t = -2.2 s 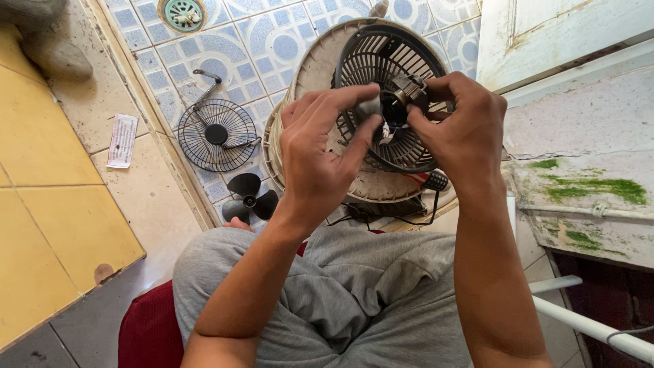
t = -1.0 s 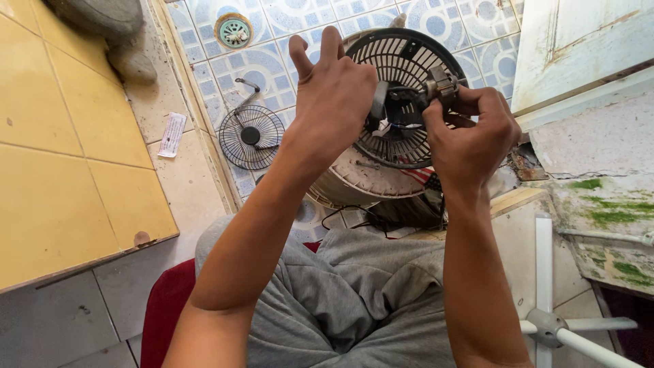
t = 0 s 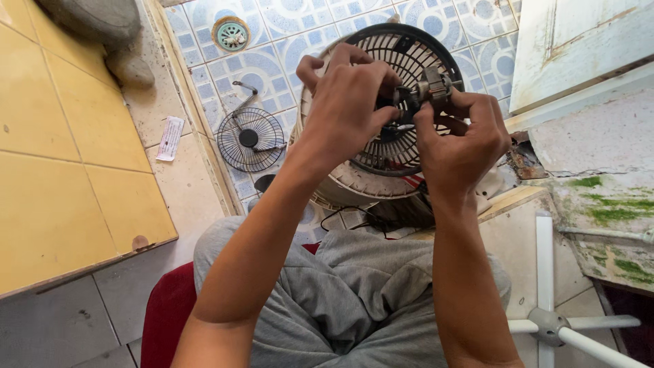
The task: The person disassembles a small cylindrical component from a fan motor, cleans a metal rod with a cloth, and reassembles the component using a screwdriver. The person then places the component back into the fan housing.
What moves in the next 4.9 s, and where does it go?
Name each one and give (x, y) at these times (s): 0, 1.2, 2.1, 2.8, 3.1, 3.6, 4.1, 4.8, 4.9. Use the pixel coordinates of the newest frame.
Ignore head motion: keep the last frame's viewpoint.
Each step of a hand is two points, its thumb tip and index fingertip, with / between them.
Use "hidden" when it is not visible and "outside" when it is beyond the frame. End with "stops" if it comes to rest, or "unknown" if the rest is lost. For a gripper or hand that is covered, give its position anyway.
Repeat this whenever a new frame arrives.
small metal fan motor: (434, 89) (428, 90) (417, 91) (412, 98) (416, 102) (413, 111) (406, 109) (403, 106) (400, 106)
black plastic fan housing with grille: (396, 100) (395, 99) (382, 104) (384, 106) (384, 106) (387, 112) (382, 110) stops
left hand: (398, 113)/(396, 87) (410, 110)/(404, 82) (403, 96)/(401, 76) (400, 110)/(390, 101) (394, 94)/(413, 80) (389, 109)/(412, 88) (380, 110)/(389, 109) (370, 112)/(382, 90) (369, 111)/(381, 86)
right hand: (429, 101)/(448, 97) (423, 104)/(443, 99) (410, 116)/(429, 97) (411, 114)/(430, 102) (410, 117)/(427, 100) (403, 127)/(433, 86) (434, 102)/(426, 91) (422, 100)/(418, 90) (419, 101)/(415, 89)

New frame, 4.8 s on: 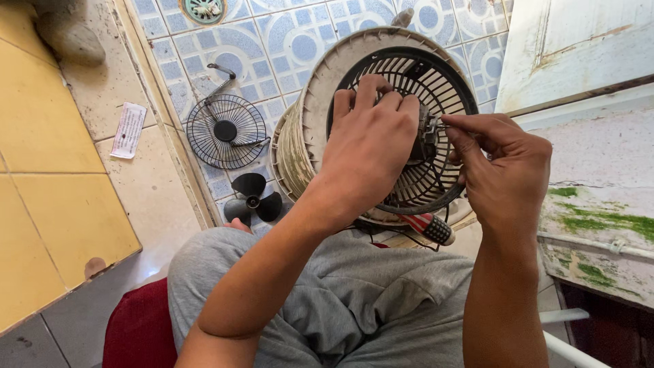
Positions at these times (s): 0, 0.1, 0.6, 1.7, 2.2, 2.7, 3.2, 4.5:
small metal fan motor: (427, 133) (424, 134) (424, 136) (429, 138) (424, 140) (435, 142) (443, 143) (455, 136)
left hand: (390, 137)/(404, 113) (390, 136)/(404, 109) (395, 135)/(402, 115) (398, 144)/(405, 117) (393, 169)/(403, 97) (392, 131)/(394, 127) (410, 123)/(403, 114) (427, 160)/(445, 116)
right hand: (449, 129)/(446, 117) (446, 130)/(444, 117) (442, 133)/(445, 120) (418, 170)/(441, 118) (426, 165)/(447, 124) (438, 166)/(455, 128) (440, 167)/(460, 128) (448, 160)/(469, 121)

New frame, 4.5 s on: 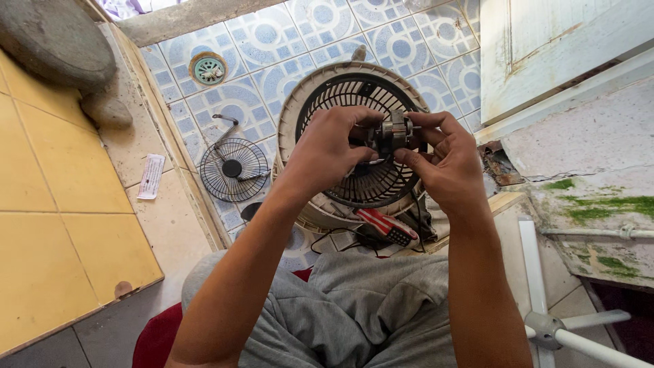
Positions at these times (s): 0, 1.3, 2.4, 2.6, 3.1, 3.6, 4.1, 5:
left hand: (375, 155)/(383, 117) (380, 150)/(382, 105) (375, 145)/(373, 116) (376, 144)/(371, 116) (370, 147)/(372, 118) (380, 146)/(379, 114) (377, 147)/(376, 113) (376, 149)/(371, 108)

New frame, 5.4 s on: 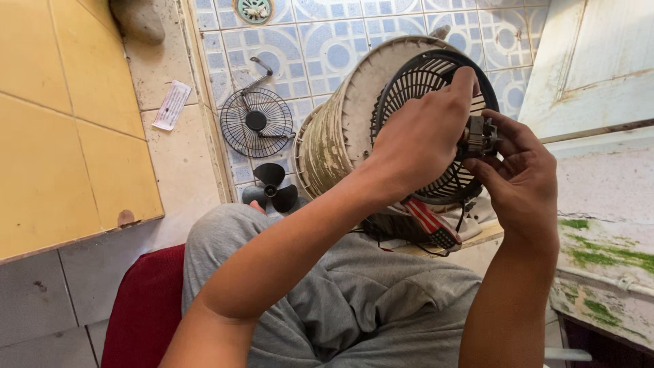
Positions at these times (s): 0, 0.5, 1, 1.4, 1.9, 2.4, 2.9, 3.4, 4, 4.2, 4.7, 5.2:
small metal fan motor: (478, 136) (478, 135) (478, 136) (478, 137) (473, 139) (472, 142) (473, 144) (474, 144) (471, 144) (470, 143) (470, 143) (475, 149)
left hand: (449, 120)/(457, 99) (450, 122)/(456, 91) (447, 123)/(458, 94) (455, 139)/(470, 88) (448, 143)/(474, 93) (459, 162)/(477, 100) (463, 165)/(477, 120) (465, 166)/(478, 121) (461, 168)/(477, 127) (462, 170)/(475, 128) (450, 159)/(479, 117) (457, 155)/(487, 109)
right hand: (466, 162)/(485, 113) (464, 160)/(491, 110) (465, 162)/(490, 112) (464, 163)/(489, 113) (460, 163)/(490, 120) (482, 170)/(497, 127) (479, 167)/(489, 134) (482, 162)/(491, 131) (483, 163)/(488, 136) (477, 165)/(487, 136) (475, 167)/(488, 136) (481, 171)/(491, 139)

